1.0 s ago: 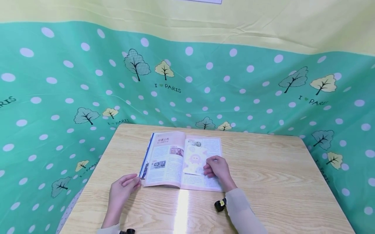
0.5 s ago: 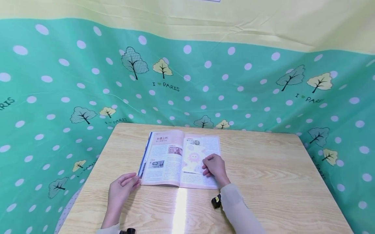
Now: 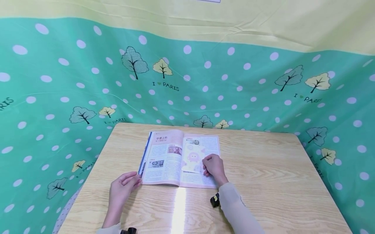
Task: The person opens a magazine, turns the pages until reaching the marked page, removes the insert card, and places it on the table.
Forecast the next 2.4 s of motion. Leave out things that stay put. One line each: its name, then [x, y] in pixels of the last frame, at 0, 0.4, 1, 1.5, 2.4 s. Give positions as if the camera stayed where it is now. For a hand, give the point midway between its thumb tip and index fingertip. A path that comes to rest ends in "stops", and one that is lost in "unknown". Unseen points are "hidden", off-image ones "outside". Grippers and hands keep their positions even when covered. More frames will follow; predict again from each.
pastel pink illustrated card: [193, 158] [193, 158] [195, 157] [197, 157] [224, 162]
left hand: [134, 175] [141, 174] [152, 172] [159, 172] [162, 173]
right hand: [202, 163] [203, 163] [205, 160] [207, 157] [233, 162]

